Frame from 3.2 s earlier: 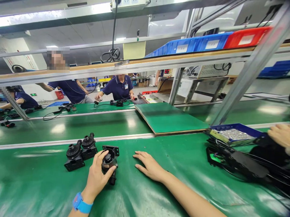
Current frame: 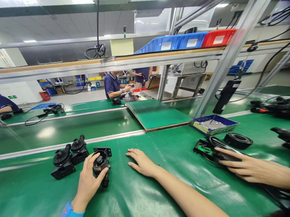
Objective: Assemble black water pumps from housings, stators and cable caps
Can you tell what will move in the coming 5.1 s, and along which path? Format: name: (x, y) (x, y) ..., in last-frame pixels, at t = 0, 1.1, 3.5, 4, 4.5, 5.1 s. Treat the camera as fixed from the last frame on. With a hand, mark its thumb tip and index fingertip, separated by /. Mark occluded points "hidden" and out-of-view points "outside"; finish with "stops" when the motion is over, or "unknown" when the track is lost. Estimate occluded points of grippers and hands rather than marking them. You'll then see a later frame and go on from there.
left hand: (104, 166)/(98, 154) (104, 166)/(98, 154) (113, 174)/(104, 156) (104, 167)/(99, 154) (104, 166)/(98, 153) unknown

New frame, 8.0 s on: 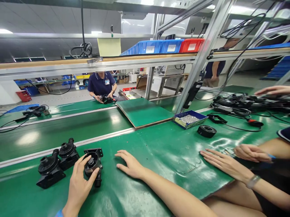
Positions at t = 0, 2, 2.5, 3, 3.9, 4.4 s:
black pump housing: (92, 165) (94, 165) (94, 166) (105, 174) (104, 172) (86, 169)
silver motor stator: hidden (160, 115) (158, 129) (153, 159) (104, 170) (86, 171)
black cable cap: hidden (154, 109) (151, 132) (143, 187) (122, 194) (116, 177)
left hand: (95, 168)/(90, 156) (97, 170)/(92, 158) (99, 170)/(92, 158) (113, 179)/(96, 161) (112, 180)/(90, 158) (98, 176)/(54, 168)
right hand: (118, 166)/(115, 156) (163, 112)/(156, 114) unknown

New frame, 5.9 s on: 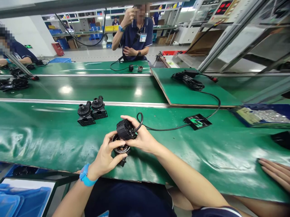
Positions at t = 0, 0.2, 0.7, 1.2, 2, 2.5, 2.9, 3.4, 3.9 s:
black pump housing: (121, 149) (121, 147) (126, 147) (150, 141) (153, 140) (160, 155) (284, 181) outside (264, 127)
black cable cap: (126, 130) (126, 127) (131, 135) (155, 140) (160, 138) (168, 154) outside outside (285, 134)
left hand: (124, 152)/(125, 145) (123, 153)/(128, 149) (114, 146)/(116, 144) (129, 149)/(132, 128) (130, 146)/(129, 134) (125, 151)/(123, 138) (159, 158)/(174, 156) (154, 157)/(158, 149) (157, 162)/(162, 153)
right hand: (122, 140)/(121, 117) (123, 142)/(120, 119) (126, 154)/(117, 128) (127, 158)/(123, 122) (122, 155)/(129, 122) (126, 162)/(131, 134) (241, 168)/(213, 148) outside (254, 132)/(273, 136)

